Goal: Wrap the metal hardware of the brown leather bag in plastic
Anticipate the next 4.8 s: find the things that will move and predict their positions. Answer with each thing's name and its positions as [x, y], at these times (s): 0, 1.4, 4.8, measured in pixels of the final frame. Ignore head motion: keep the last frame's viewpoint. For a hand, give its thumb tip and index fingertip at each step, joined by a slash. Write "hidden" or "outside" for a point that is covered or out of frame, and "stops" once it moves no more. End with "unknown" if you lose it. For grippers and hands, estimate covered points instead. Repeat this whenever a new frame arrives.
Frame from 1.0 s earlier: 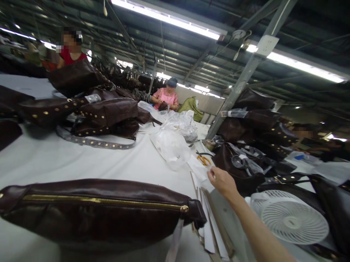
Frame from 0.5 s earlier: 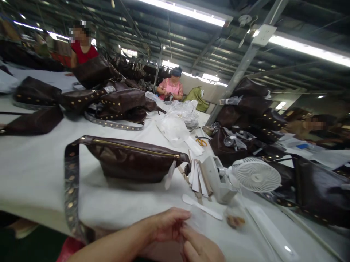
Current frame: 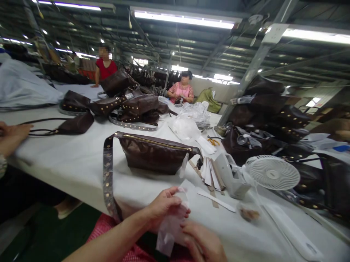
translucent plastic strip: [172, 222] [141, 185] hidden
left hand: [184, 203]/[186, 193] [151, 174]/[153, 181] [108, 168]/[109, 163]
right hand: [190, 231]/[184, 226] [204, 132]/[202, 133] unknown

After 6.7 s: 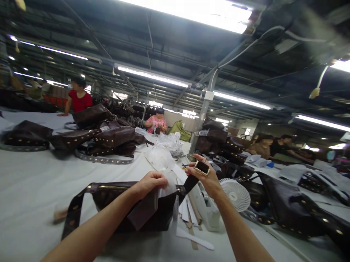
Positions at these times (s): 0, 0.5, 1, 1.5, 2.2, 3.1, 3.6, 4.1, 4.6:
brown leather bag with studded strap and gold buckle: [137, 207] [136, 210] [138, 215] [138, 219] [140, 219] stops
translucent plastic strip: [152, 200] [144, 214] [155, 206] [142, 201] [145, 217] [149, 222] [149, 220] [147, 221] [144, 224]
left hand: [169, 182]/[165, 187] [157, 201]/[153, 205] [170, 185]/[165, 187] [162, 184]/[155, 186] [157, 201]/[152, 202] [163, 204]/[158, 207] [162, 207]/[156, 209] [163, 204]/[159, 207] [164, 205]/[167, 205]
right hand: [189, 168]/[195, 156] [189, 163]/[184, 158] [174, 188]/[171, 160] [177, 187]/[170, 177] [184, 188]/[179, 176] [182, 205]/[173, 201] [178, 207]/[168, 205] [176, 209]/[167, 205] [174, 213]/[167, 210]

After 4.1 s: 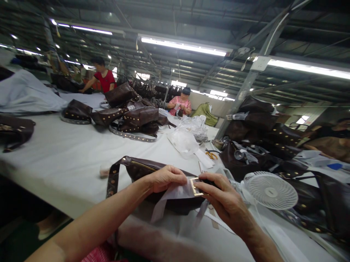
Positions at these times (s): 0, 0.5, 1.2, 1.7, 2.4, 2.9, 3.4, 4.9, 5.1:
left hand: [190, 183]/[184, 185] [192, 185]/[193, 184] [183, 183]/[184, 185] [184, 181]/[186, 185] [193, 185]/[195, 184] [199, 186]/[198, 181] [205, 184]/[200, 181] [201, 189]/[206, 179] [199, 179]/[205, 167]
right hand: [205, 191]/[195, 185] [202, 194]/[195, 189] [201, 193]/[196, 189] [201, 195]/[194, 190] [208, 200]/[201, 179] [204, 199]/[198, 181] [210, 197]/[204, 180] [211, 183]/[205, 175] [212, 181]/[206, 167]

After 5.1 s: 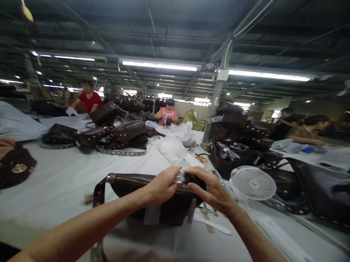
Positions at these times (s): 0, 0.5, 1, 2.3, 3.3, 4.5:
brown leather bag with studded strap and gold buckle: [156, 202] [159, 201] [156, 203] [148, 205] [147, 190] [149, 188]
translucent plastic strip: [155, 210] [163, 202] [155, 208] [170, 236] [150, 191] [154, 187]
left hand: [181, 184]/[186, 171] [181, 187]/[184, 175] [179, 182]/[179, 199] [169, 236]/[168, 242] [163, 176]/[167, 181] [166, 168]/[167, 172]
right hand: [190, 183]/[185, 171] [187, 186]/[187, 183] [186, 194]/[182, 187] [183, 234]/[183, 237] [169, 172]/[173, 174] [168, 170]/[172, 169]

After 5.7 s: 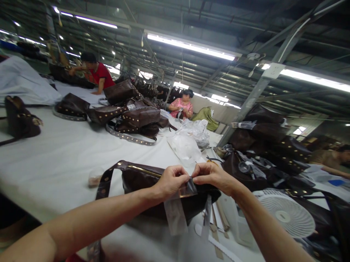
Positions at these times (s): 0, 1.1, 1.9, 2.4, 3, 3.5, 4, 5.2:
brown leather bag with studded strap and gold buckle: [166, 196] [166, 200] [173, 201] [174, 201] [173, 203] [170, 201] stops
translucent plastic strip: [177, 202] [167, 201] [163, 189] [159, 189] [199, 160] [200, 160] [198, 159] [198, 154]
left hand: [190, 178]/[188, 180] [192, 185]/[185, 179] [197, 183]/[190, 179] [186, 178]/[189, 183] [192, 166]/[194, 169] [196, 169]/[197, 172] [194, 169]/[195, 168] [192, 165]/[196, 170]
right hand: [193, 182]/[195, 180] [199, 196]/[194, 183] [196, 182]/[192, 183] [198, 180]/[195, 185] [207, 166]/[200, 170] [209, 168]/[205, 173] [204, 169]/[201, 172] [209, 166]/[203, 169]

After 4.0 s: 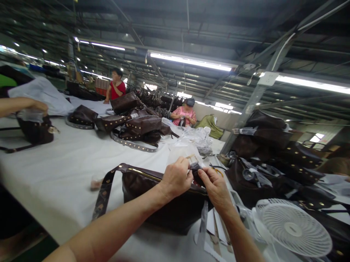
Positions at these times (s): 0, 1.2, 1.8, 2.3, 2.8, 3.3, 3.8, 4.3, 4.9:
brown leather bag with studded strap and gold buckle: [163, 202] [165, 203] [165, 203] [165, 204] [164, 203] [164, 204] [164, 212] [165, 215] [154, 216]
translucent plastic strip: [192, 162] [191, 156] [194, 156] [189, 159] [187, 161] [179, 172] [172, 199] [169, 208] [154, 244]
left hand: [189, 172]/[190, 171] [186, 167]/[190, 172] [201, 170]/[196, 170] [198, 168]/[193, 172] [192, 176]/[189, 175] [190, 183]/[189, 182] [192, 195]/[188, 221] [191, 224]/[188, 229] [163, 250]/[170, 239]
right hand: [197, 170]/[195, 174] [202, 168]/[198, 172] [206, 170]/[202, 173] [200, 173]/[196, 172] [201, 172]/[197, 172] [198, 182]/[196, 179] [201, 218]/[194, 217] [196, 229]/[184, 231] [178, 260]/[166, 232]

